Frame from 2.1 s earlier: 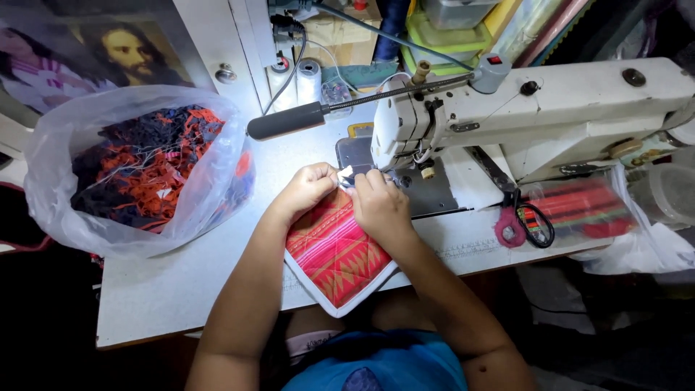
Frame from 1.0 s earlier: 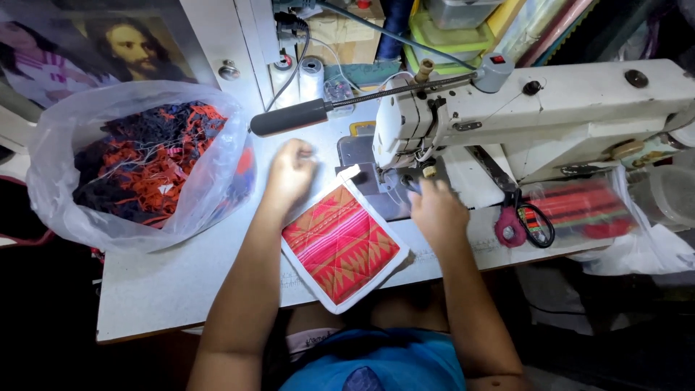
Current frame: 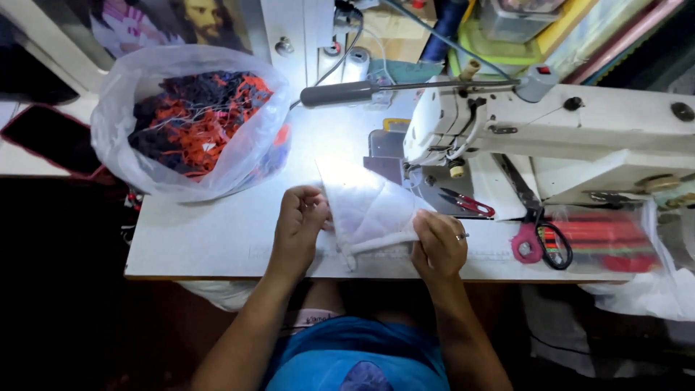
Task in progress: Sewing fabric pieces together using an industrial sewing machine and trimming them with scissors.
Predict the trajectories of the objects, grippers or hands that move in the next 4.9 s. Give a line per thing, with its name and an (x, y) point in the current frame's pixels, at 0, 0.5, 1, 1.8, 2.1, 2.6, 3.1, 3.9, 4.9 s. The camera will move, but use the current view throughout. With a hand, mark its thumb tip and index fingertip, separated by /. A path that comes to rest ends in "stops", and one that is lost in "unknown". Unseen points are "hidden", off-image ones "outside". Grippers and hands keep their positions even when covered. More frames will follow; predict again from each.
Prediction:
red patterned quilted pot holder with white back: (371, 212) (356, 195) (353, 179) (358, 138) (360, 134) (358, 137) (354, 138) (347, 136) (351, 151)
left hand: (323, 205)/(318, 191) (333, 238)/(326, 212) (337, 231)/(323, 201) (326, 174)/(331, 155) (334, 159)/(335, 158) (328, 168)/(332, 165) (328, 167)/(332, 172) (320, 156)/(321, 135) (311, 168)/(308, 155)
right hand: (417, 233)/(411, 219) (396, 224)/(384, 214) (348, 222)/(339, 208) (330, 165)/(330, 154) (340, 152)/(341, 146) (339, 150)/(337, 153) (340, 146)/(336, 150) (356, 146)/(344, 149) (383, 195)/(381, 186)

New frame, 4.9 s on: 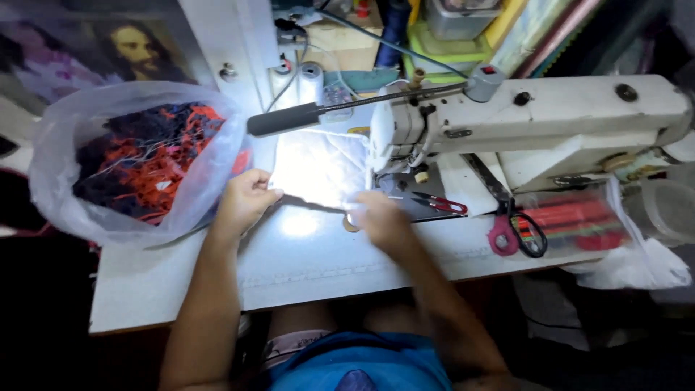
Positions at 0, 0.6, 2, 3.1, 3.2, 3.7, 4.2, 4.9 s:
large scissors with pink and black handles: (506, 205) (502, 205) (417, 295) (338, 223) (339, 224) (342, 230) stops
left hand: (280, 195)/(276, 181) (272, 177)/(278, 185) (275, 181)/(275, 169) (282, 177)/(279, 181) (284, 180)/(280, 181) (291, 184)/(287, 186) stops
right hand: (358, 212)/(355, 202) (504, 225)/(513, 221) (415, 329)/(421, 311) (337, 257)/(363, 241) (340, 258)/(365, 243) (340, 264)/(366, 249) (340, 264)/(365, 250) (334, 265)/(361, 254)

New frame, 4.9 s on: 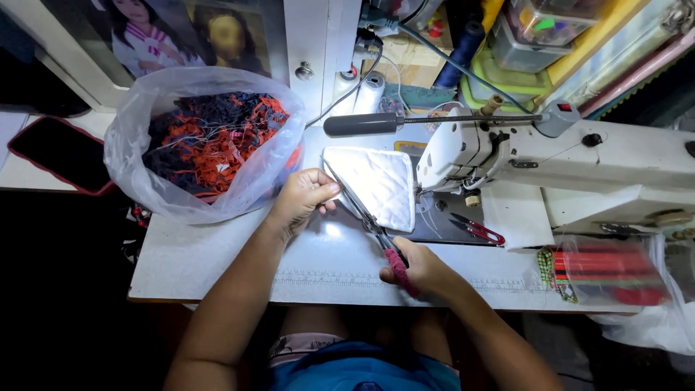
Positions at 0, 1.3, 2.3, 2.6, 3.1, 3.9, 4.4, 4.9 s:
red patterned quilted pot holder with white back: (371, 187) (376, 183) (364, 181) (365, 180) (377, 204) (388, 272) (370, 289) (367, 264)
large scissors with pink and black handles: (384, 241) (485, 302) (538, 241) (538, 237) (540, 242) stops
left hand: (341, 186)/(337, 187) (356, 165)/(339, 145) (290, 165)/(284, 186) (310, 199)/(312, 176) (359, 255)/(357, 220) (402, 231)/(396, 232) (395, 237)/(389, 234) (399, 213)/(407, 205)
right hand: (371, 270)/(396, 265) (474, 340)/(494, 338) (512, 265)/(537, 274) (536, 274)/(550, 260) (423, 268)/(433, 240) (434, 238)/(426, 223) (430, 230)/(424, 241) (425, 213)/(421, 198)

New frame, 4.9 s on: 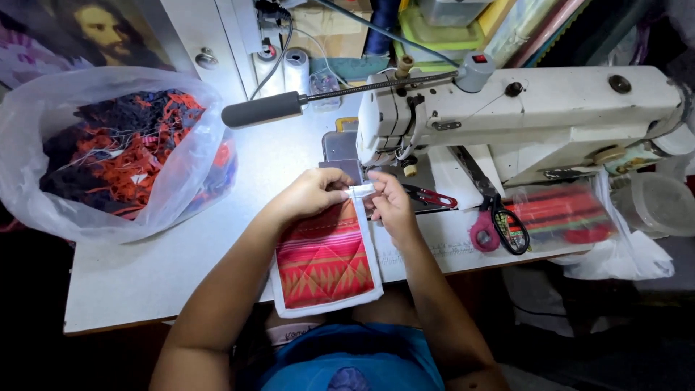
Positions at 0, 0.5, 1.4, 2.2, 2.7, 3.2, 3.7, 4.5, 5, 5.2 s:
red patterned quilted pot holder with white back: (324, 252) (321, 257) (319, 255) (330, 244) (340, 233) (282, 160) (287, 190) (299, 190) stops
left hand: (346, 195)/(354, 186) (349, 203)/(349, 196) (330, 186)/(339, 183) (325, 216)/(329, 206) (298, 153)/(327, 172) (260, 154)/(258, 121) (273, 171)/(284, 141) (279, 172)/(287, 150) (283, 172)/(292, 148) (283, 171)/(293, 149)
right hand: (375, 190)/(370, 175) (362, 200)/(363, 195) (366, 198)/(366, 195) (351, 233)/(346, 208) (404, 277)/(379, 230) (349, 205)/(354, 170) (305, 185)/(309, 175) (295, 193)/(290, 193) (297, 188)/(298, 190) (293, 206)/(297, 206)

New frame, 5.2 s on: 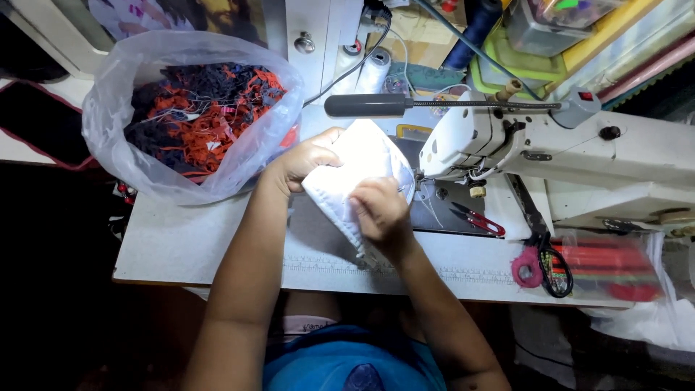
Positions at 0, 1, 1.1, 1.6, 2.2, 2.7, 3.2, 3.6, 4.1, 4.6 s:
red patterned quilted pot holder with white back: (356, 185) (359, 199) (350, 206) (364, 215) (346, 227) (343, 225) (337, 212) (336, 204) (334, 207) (335, 226)
left hand: (339, 163)/(352, 144) (348, 163)/(353, 151) (347, 163)/(353, 154) (321, 175)/(322, 170) (308, 185)/(319, 173) (313, 183)/(322, 174) (302, 174)/(299, 166) (324, 210)/(316, 193) (311, 201)/(276, 168) (357, 161)/(355, 155)
right hand: (349, 200)/(350, 201) (307, 167)/(303, 138) (356, 169)/(381, 131) (408, 194)/(414, 193) (353, 284)/(346, 262) (331, 257)/(339, 210) (366, 207)/(364, 189) (361, 194)/(356, 171) (349, 194)/(347, 176) (356, 181)/(357, 184)

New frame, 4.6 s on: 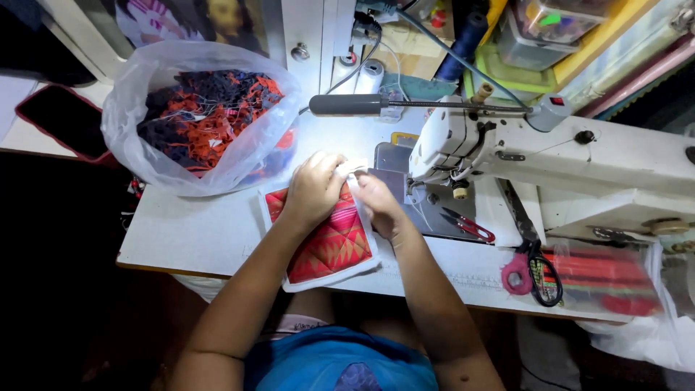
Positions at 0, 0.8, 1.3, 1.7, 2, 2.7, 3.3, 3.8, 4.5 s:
red patterned quilted pot holder with white back: (323, 230) (320, 241) (322, 243) (336, 239) (329, 234) (328, 218) (306, 186) (309, 205) (315, 187)
left hand: (347, 169)/(345, 163) (335, 179)/(341, 180) (344, 190)/(347, 184) (294, 201)/(296, 198) (285, 186)/(281, 180) (288, 187)/(298, 182) (248, 182)/(259, 156) (270, 186)/(271, 158) (296, 189)/(280, 153)
right hand: (344, 187)/(345, 190) (376, 164)/(353, 171) (356, 178)/(355, 182) (366, 169)/(365, 171) (351, 186)/(353, 156) (345, 202)/(340, 183) (288, 296)/(280, 236) (280, 263)/(275, 209) (321, 220)/(320, 176)

